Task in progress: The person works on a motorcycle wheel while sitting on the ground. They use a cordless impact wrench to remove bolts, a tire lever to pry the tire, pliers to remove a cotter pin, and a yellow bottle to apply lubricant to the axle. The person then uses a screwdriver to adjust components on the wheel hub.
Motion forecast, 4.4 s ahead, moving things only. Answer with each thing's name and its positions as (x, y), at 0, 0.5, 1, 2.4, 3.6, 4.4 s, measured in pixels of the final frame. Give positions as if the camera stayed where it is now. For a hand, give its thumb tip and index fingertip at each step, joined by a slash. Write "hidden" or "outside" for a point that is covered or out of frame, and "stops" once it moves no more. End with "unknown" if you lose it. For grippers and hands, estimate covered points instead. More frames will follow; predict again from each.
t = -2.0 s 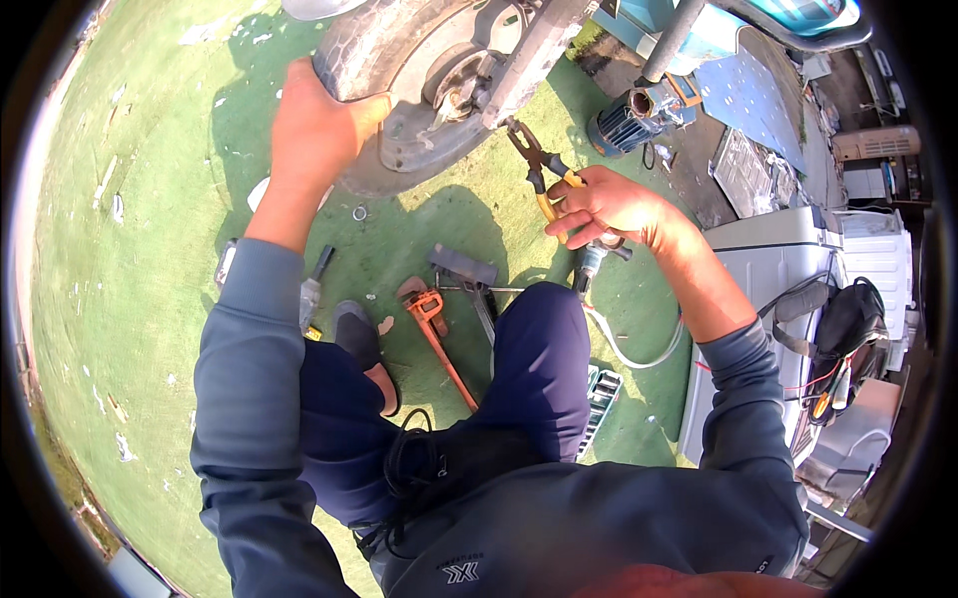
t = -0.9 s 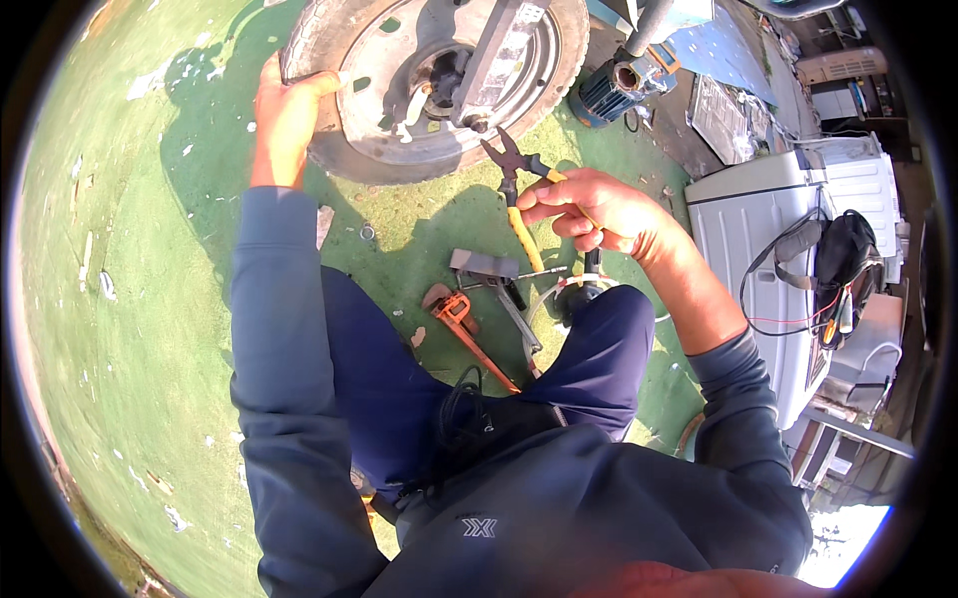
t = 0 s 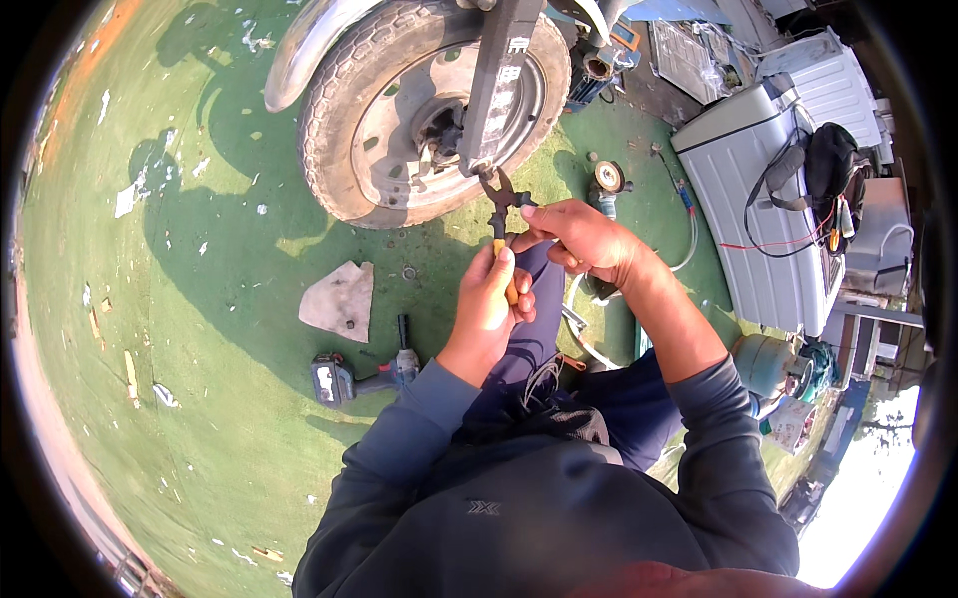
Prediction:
left hand: (508, 248)/(524, 247) (522, 237)/(533, 229) (524, 236)/(530, 224) (476, 225)/(506, 227) (485, 244)/(508, 242) (373, 190)/(320, 176)
right hand: (529, 207)/(524, 242) (552, 223)/(511, 217) (554, 221)/(515, 227) (520, 203)/(514, 212) (513, 235)/(508, 251) (515, 228)/(493, 243)

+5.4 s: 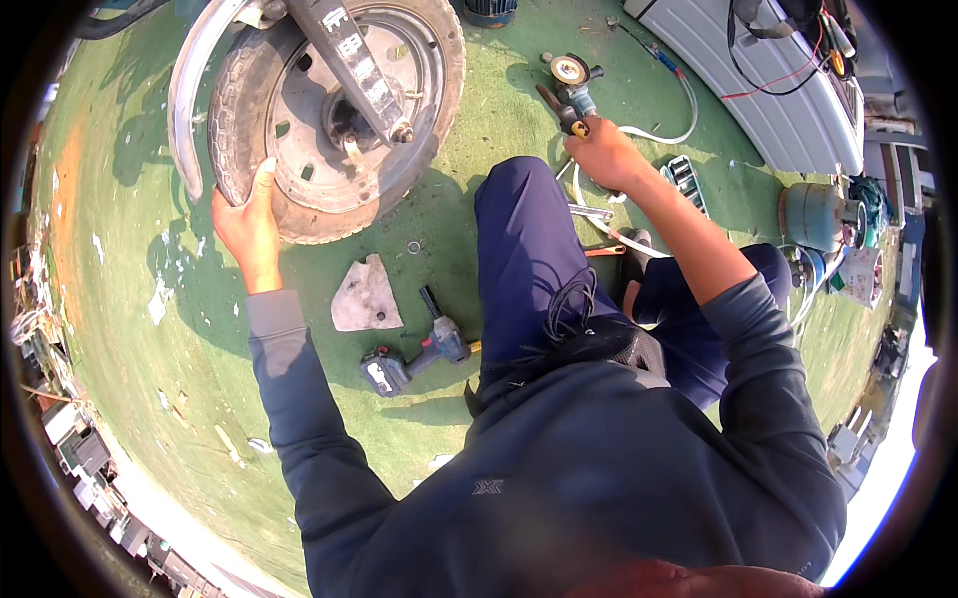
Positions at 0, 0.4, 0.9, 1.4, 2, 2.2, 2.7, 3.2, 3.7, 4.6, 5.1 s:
motorcycle front wheel with fork: (344, 108) (346, 115) (352, 130) (371, 127) (375, 124) (372, 125) (358, 123) (337, 129) (372, 207) (345, 113) (345, 113)
yellow-handled pliers: (567, 115) (624, 232) (558, 205) (540, 200) (541, 225) (544, 228) (539, 243) (544, 246) (558, 233) stops
left hand: (269, 161)/(245, 163) (293, 192)/(250, 201) (346, 204)/(291, 226) (404, 177)/(324, 208) (441, 200)/(355, 208) (434, 200)/(346, 209) (417, 200)/(336, 212) (391, 213)/(314, 221) (432, 218)/(362, 211) (579, 482)/(574, 488) (501, 460)/(495, 461)
right hand: (569, 147)/(582, 151) (629, 243)/(636, 245) (570, 217)/(577, 211) (546, 213)/(555, 200) (555, 237)/(563, 227) (559, 240)/(565, 231) (558, 256)/(563, 244) (560, 252)/(560, 243) (532, 276)/(531, 261) (462, 330)/(454, 331) (491, 431)/(482, 424)

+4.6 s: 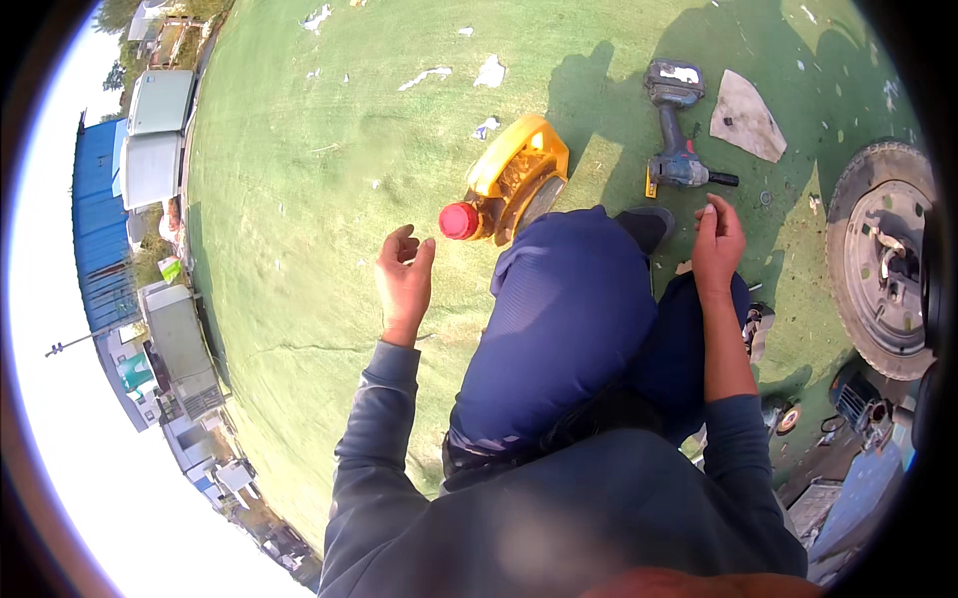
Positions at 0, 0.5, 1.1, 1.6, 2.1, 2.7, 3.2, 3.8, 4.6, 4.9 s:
yellow oil bottle: (513, 179) (518, 174) (745, 69) (792, 167) (829, 143) (875, 162) (873, 158) (872, 156) (901, 167) (915, 186)
red bottle cap: (458, 221) (464, 213) (761, 138) (811, 257) (767, 296) stops
thin dark applicator rod: hidden hidden hidden hidden (822, 229) (901, 350) (907, 357) (903, 357) (912, 370) (905, 334)
left hand: (427, 235)/(414, 222) (526, 147)/(515, 137) outside/(699, 3) (819, 137)/(805, 135) (859, 174)/(841, 143) (915, 229)/(907, 196) (918, 224)/(909, 197) (916, 220)/(911, 197) unknown
right hand: (708, 203)/(705, 192) (606, 164)/(611, 157) (750, 139)/(776, 160) (804, 287)/(823, 265) (824, 250)/(819, 252) unknown

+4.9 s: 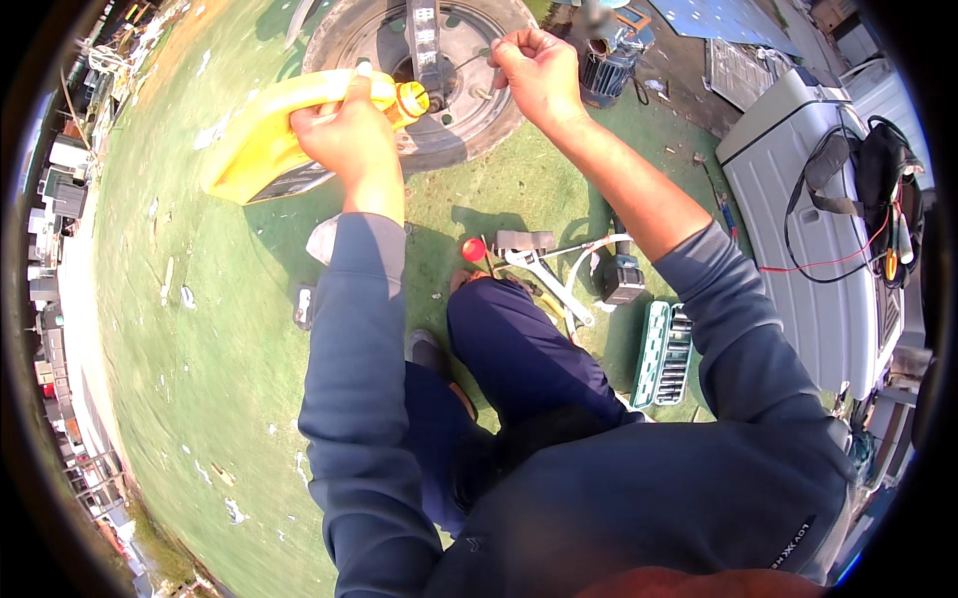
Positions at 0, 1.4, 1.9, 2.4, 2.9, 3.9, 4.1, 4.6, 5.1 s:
yellow oil bottle: (295, 138) (300, 140) (300, 141) (297, 145) (295, 147) (304, 172) (279, 236) (267, 440) (314, 476)
red bottle cap: (473, 250) (473, 250) (473, 250) (473, 250) (473, 250) (473, 250) (473, 250) (457, 253) (296, 440)
thin dark applicator rod: (457, 81) (514, 59) (512, 54) (507, 47) (507, 46) (438, 81) (358, 198) (277, 377) hidden
left hand: (362, 70)/(330, 76) (367, 72)/(335, 87) (362, 74)/(333, 90) (360, 75)/(329, 92) (354, 78)/(325, 94) (310, 110)/(301, 123) (205, 214)/(221, 213) (228, 433)/(237, 426) (276, 480)/(284, 470)
right hand: (498, 45)/(499, 51) (612, 24)/(609, 37) (609, 11)/(607, 22) (615, 0)/(604, 11) outside/(591, 3) (496, 35)/(495, 43) (470, 167)/(472, 158) (461, 256)/(451, 243) (310, 429)/(289, 418)

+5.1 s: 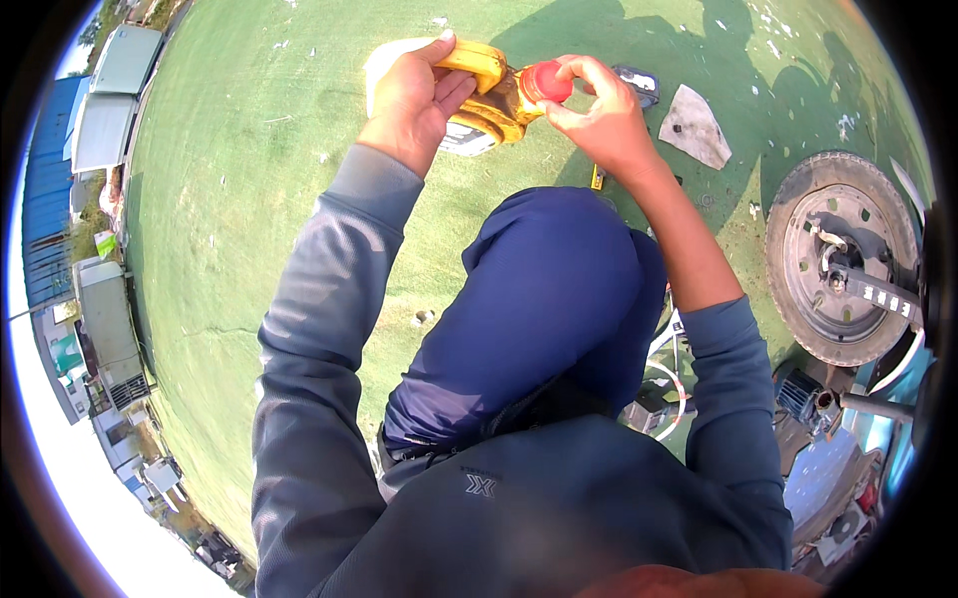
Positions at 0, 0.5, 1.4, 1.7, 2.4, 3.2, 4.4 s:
motorcycle front wheel with fork: (843, 259) (843, 259) (833, 250) (839, 265) (851, 332) (843, 317) (843, 317)
yellow oil bottle: (476, 99) (432, 129) (303, 235) (299, 236) (335, 251) hidden hidden
red bottle cap: (549, 82) (485, 110) (307, 256) (298, 258) (328, 266) hidden hidden
orange pipe wrench: (663, 274) (663, 274) (663, 274) (663, 274) (663, 274) (663, 274) (753, 270)
left hand: (446, 37)/(458, 49) (388, 88)/(402, 95) (267, 223)/(282, 226) (263, 226)/(278, 231) (375, 11)/(377, 5) (716, 89)/(707, 70) (782, 224)/(774, 202)
right hand: (552, 99)/(565, 71) (498, 136)/(535, 85) (828, 166)/(852, 171) (825, 193)/(846, 192) (789, 383)/(801, 377) (614, 337)/(622, 339) (747, 326)/(744, 341)

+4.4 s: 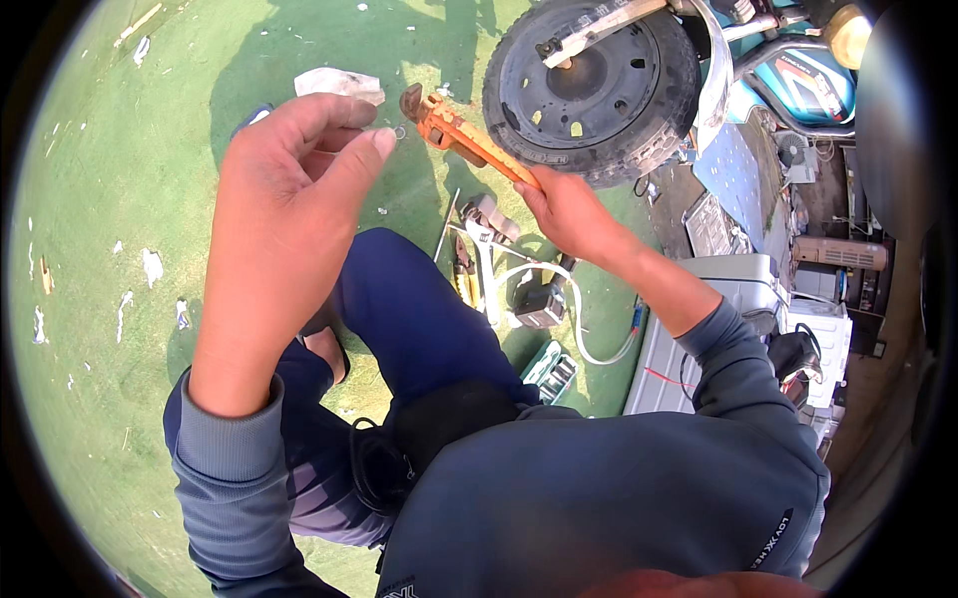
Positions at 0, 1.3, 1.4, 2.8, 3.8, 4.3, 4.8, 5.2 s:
orange pipe wrench: (476, 145) (541, 47) (525, 33) (577, 196) (590, 174) (601, 172) (554, 40) (540, 5)
metal T-handle socket wrench: (500, 247) hidden hidden (461, 234) (453, 100) (475, 72) (418, 54) (387, 29)
left hand: (390, 139)/(375, 120) (468, 223)/(453, 207) (453, 200)/(436, 185) (494, 242)/(493, 248) (441, 116)/(450, 124) (469, 83)/(480, 96) (418, 52)/(436, 66) (374, 18)/(396, 28)
right hand: (519, 191)/(533, 198) (581, 60)/(609, 74) (574, 62)/(602, 80) (576, 260)/(584, 258) (571, 230)/(564, 233) (590, 245)/(582, 262) (602, 82)/(626, 93) (584, 25)/(617, 37)

